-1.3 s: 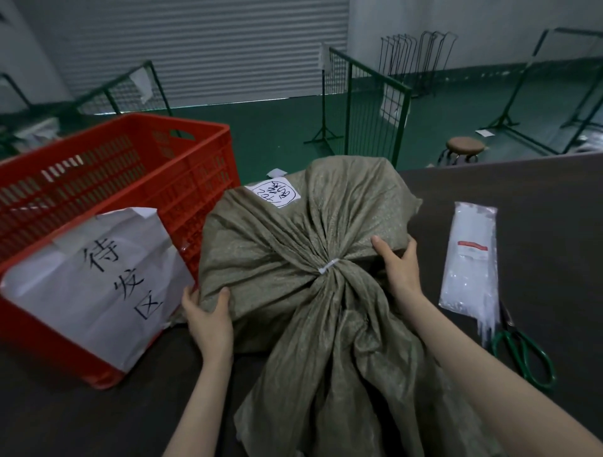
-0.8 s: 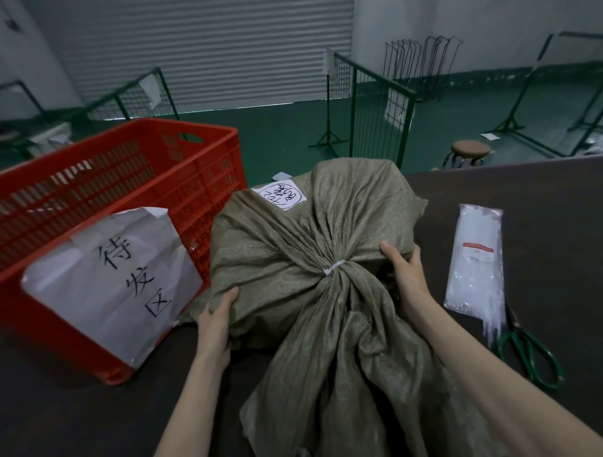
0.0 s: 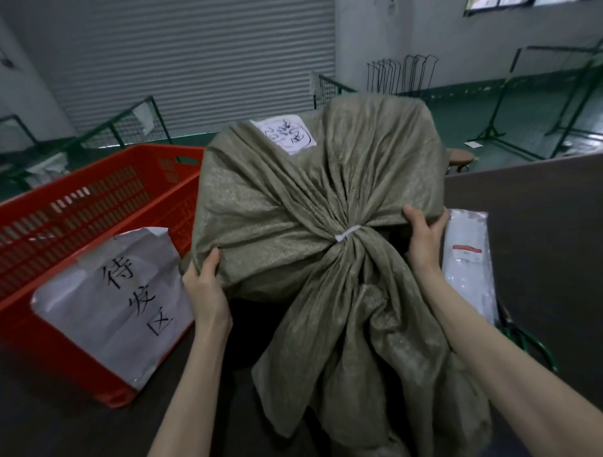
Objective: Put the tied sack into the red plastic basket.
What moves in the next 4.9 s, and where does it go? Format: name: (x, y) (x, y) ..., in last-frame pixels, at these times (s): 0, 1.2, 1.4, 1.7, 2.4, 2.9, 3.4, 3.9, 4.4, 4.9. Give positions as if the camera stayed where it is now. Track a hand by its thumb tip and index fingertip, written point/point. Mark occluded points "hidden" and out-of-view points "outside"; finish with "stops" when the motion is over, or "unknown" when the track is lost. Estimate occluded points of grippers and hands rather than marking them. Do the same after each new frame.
tied gray-green woven sack: (330, 221) (132, 111) (80, 104) (55, 125) (65, 177) (121, 220) (116, 221) (95, 203) (112, 210) (103, 210)
left hand: (215, 250)/(215, 235) outside outside outside (2, 219)/outside (90, 229)/(80, 237) (164, 230)/(168, 181) (169, 169)/(167, 173) (105, 216)/(93, 212) (122, 240)/(119, 250)
right hand: (404, 206)/(423, 200) (232, 92)/(267, 88) (187, 67)/(207, 64) (162, 83)/(173, 77) (137, 115)/(161, 118) (166, 158)/(182, 149) (192, 197)/(208, 196) (190, 169)/(180, 155) (242, 190)/(232, 188) (227, 210)/(217, 211)

